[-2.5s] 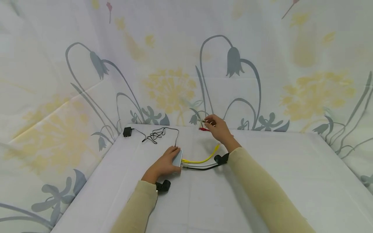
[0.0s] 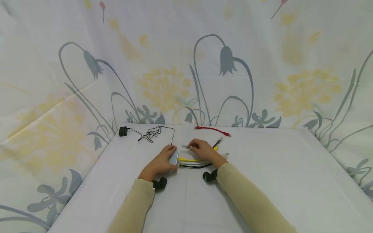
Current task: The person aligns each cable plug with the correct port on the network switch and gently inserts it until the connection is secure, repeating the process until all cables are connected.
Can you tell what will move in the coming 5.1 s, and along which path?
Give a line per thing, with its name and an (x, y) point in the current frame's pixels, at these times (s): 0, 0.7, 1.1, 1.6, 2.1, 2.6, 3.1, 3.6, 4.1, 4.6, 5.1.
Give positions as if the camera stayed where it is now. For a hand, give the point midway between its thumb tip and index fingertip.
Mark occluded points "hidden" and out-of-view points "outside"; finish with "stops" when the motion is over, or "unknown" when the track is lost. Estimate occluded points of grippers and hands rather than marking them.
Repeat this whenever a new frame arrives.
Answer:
black ethernet cable: (204, 148) (203, 153) stops
right hand: (191, 147) (190, 153) (189, 155) stops

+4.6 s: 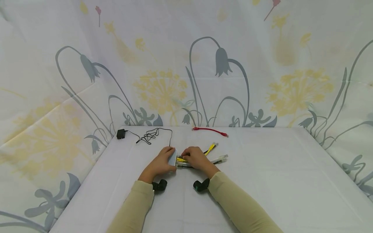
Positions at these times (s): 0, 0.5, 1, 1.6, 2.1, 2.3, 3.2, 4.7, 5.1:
right hand: (184, 156) (184, 156) (184, 156) (185, 157) (186, 156) (187, 154) (192, 140) (198, 132) (198, 132)

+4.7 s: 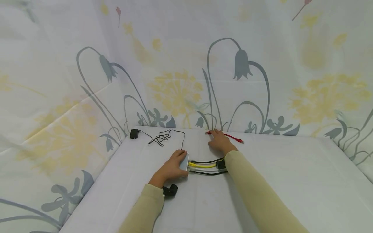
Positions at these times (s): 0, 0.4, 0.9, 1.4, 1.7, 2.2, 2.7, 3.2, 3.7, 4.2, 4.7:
red ethernet cable: (226, 135) (225, 136) (226, 138) (227, 139) (226, 138) (223, 141) (222, 145) (222, 149) (221, 151) (220, 153) (216, 155)
right hand: (211, 136) (212, 136) (213, 138) (213, 142) (212, 142) (209, 143) (208, 149) (208, 152) (207, 154) (205, 156) (201, 158)

